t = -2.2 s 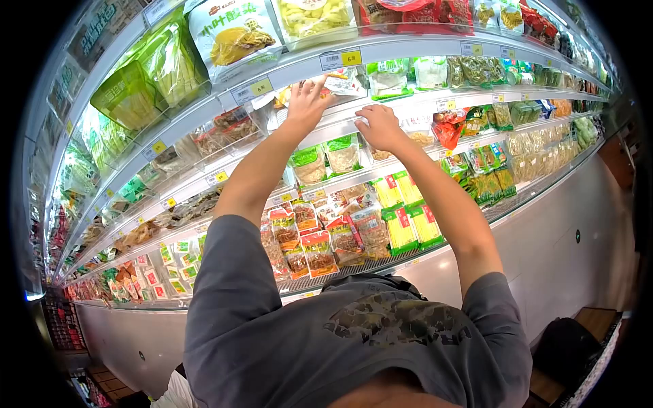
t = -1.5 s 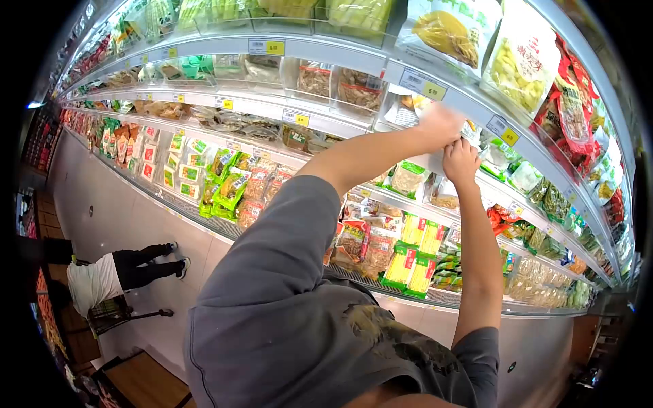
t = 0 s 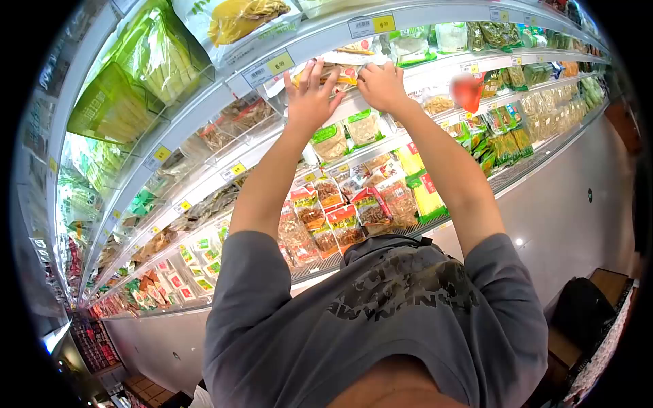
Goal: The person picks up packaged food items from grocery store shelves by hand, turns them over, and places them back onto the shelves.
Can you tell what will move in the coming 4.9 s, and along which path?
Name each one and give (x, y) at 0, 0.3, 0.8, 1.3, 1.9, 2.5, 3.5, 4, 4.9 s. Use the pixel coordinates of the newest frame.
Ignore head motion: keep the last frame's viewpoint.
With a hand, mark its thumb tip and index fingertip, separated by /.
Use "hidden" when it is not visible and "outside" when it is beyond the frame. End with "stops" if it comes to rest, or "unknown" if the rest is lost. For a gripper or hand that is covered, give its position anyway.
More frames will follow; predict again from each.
stack of bamboo shoot packets: (347, 65) (351, 66) (348, 62) (346, 58) (355, 58) (365, 67) (361, 67) (359, 74) (379, 86)
left hand: (343, 94)/(337, 73) (338, 97)/(340, 74) (347, 96)/(343, 64) (358, 89)/(351, 53) (344, 85)/(345, 38) (337, 80)/(337, 41) (360, 32)/(352, 30) (356, 36)/(340, 38) (376, 68)/(354, 62)
right hand: (359, 81)/(363, 76) (364, 90)/(365, 80) (370, 77)/(364, 61) (375, 57)/(370, 53) (387, 52)/(384, 49) (407, 79)/(404, 70) (366, 33)/(362, 29) (379, 36)/(373, 55) (396, 78)/(418, 78)

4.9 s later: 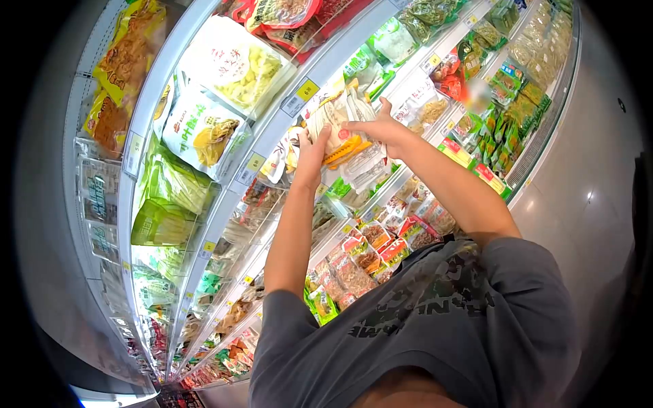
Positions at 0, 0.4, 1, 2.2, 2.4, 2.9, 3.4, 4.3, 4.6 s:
stack of bamboo shoot packets: (348, 135) (351, 132) (419, 164) (348, 254) (348, 264) (389, 253) (425, 215) (418, 206) (418, 206)
left hand: (328, 126)/(318, 125) (354, 143)/(320, 135) (413, 180)/(404, 155) (324, 273)/(335, 237) (328, 277)/(340, 247) (380, 263)/(391, 253) (424, 221)/(421, 213) (371, 182)/(365, 171) (327, 156)/(314, 131)
right hand: (344, 127)/(377, 108) (360, 139)/(372, 119) (440, 192)/(429, 159) (365, 246)/(362, 238) (385, 213)/(383, 205) (394, 244)/(399, 235) (427, 200)/(426, 205) (379, 134)/(375, 122) (339, 139)/(316, 122)

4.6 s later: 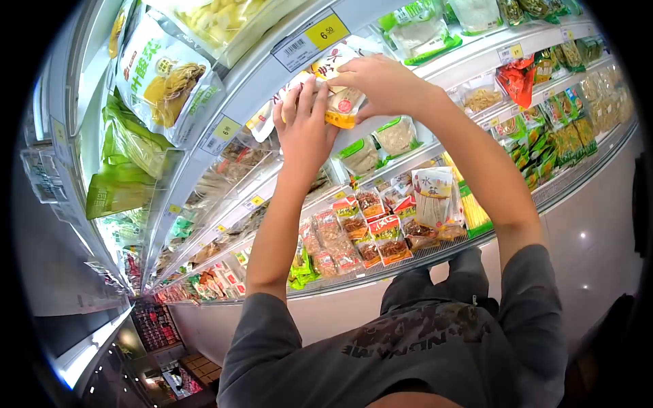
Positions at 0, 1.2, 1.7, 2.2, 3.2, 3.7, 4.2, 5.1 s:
white and yellow bamboo shoot packet: (342, 90) (321, 98) (344, 114) (343, 112) (451, 211) (434, 197) stops
white and yellow bamboo shoot packet: hidden hidden (300, 98) (303, 97) (311, 106) (309, 100) (304, 101) (305, 133)
white and yellow bamboo shoot packet: (262, 120) hidden hidden hidden (270, 91) (262, 96) (288, 104) (297, 126)
left hand: (337, 123)/(326, 87) (311, 130)/(294, 82) (309, 129)/(300, 79) (314, 140)/(304, 81) (310, 128)/(329, 95) (308, 124)/(331, 95) (290, 116)/(306, 99) (275, 160)/(292, 142)
right hand: (360, 107)/(333, 75) (324, 89)/(317, 86) (364, 136)/(349, 117) (370, 115)/(350, 106) (471, 219)/(472, 207) (446, 196)/(453, 191) (422, 166)/(425, 146) (320, 126)/(295, 94)

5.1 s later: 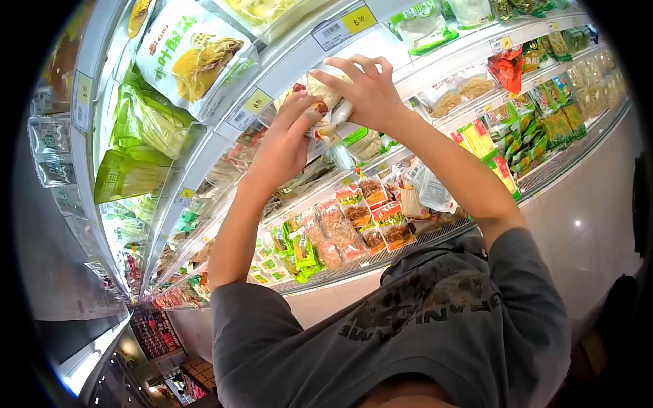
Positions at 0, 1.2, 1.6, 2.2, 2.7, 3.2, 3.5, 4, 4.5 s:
white and yellow bamboo shoot packet: (329, 110) (387, 194) (394, 198) (400, 201) (389, 218) (374, 153) (390, 143) (427, 152) (416, 148)
white and yellow bamboo shoot packet: (311, 110) (388, 185) (394, 195) (400, 194) stops
left hand: (302, 133)/(320, 114) (389, 219)/(395, 211) (397, 227)/(396, 214) (387, 210)/(381, 198) (359, 196)/(368, 199) (377, 171)/(359, 144) (339, 104)/(345, 100) (292, 37)/(297, 40) (255, 40)/(260, 39)
right hand: (339, 105)/(321, 75) (407, 206)/(391, 194) (409, 208)/(401, 205) (412, 204)/(411, 194) (408, 203)/(405, 194) (395, 99)/(384, 100) (405, 142)/(402, 112) (436, 158)/(434, 129) (424, 162)/(422, 135)

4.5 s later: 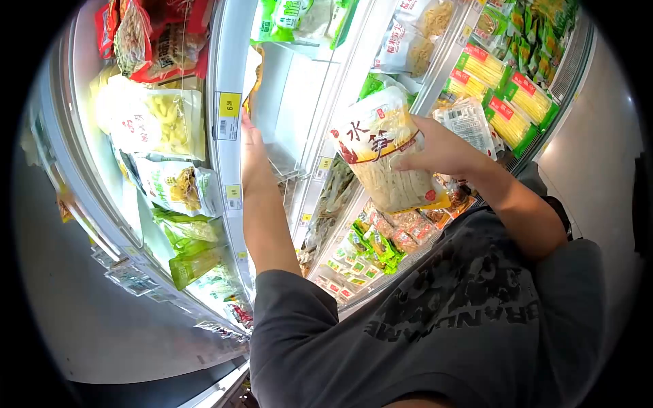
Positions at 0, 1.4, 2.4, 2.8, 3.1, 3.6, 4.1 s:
white and yellow bamboo shoot packet: (386, 153) (394, 161) (279, 127) (276, 129) (269, 129) stops
left hand: (224, 116)/(228, 110) (271, 98)/(230, 96) (264, 132)/(255, 126) (286, 142)/(255, 143) (298, 138)/(289, 127) (301, 139)/(282, 130) (301, 127)/(280, 123)
right hand: (397, 166)/(390, 132) (407, 181)/(397, 142) (262, 122)/(245, 107) (250, 116)/(240, 99) (284, 122)/(273, 104) (280, 105)/(282, 97) (462, 107)/(452, 94)

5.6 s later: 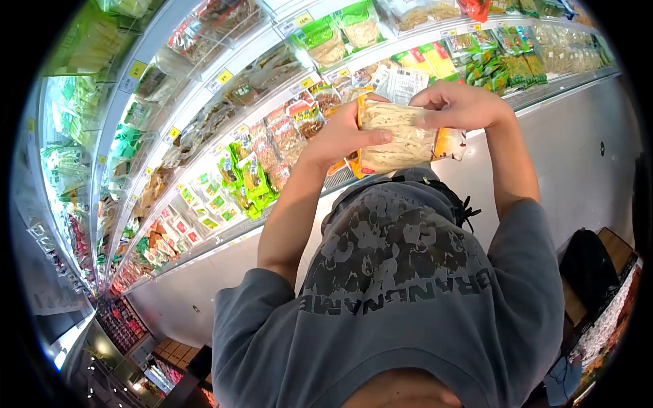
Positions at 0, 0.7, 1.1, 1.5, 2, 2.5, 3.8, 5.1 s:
white and yellow bamboo shoot packet: (406, 135) (418, 81) (438, 73) (446, 66) (448, 69) (397, 70) (424, 83) (467, 64)
left hand: (393, 148)/(396, 114) (382, 88)/(370, 60) (384, 73)/(387, 53) (383, 75)/(404, 59) (412, 92)/(378, 46) (382, 89)/(378, 69) (369, 82)/(395, 83) (424, 68)/(440, 60)
right hand: (418, 127)/(413, 130) (457, 41)/(458, 2) (472, 31)/(444, 10) (461, 37)/(411, 12) (458, 41)/(426, 25) (443, 69)/(432, 61) (477, 67)/(458, 57) (523, 47)/(496, 38)

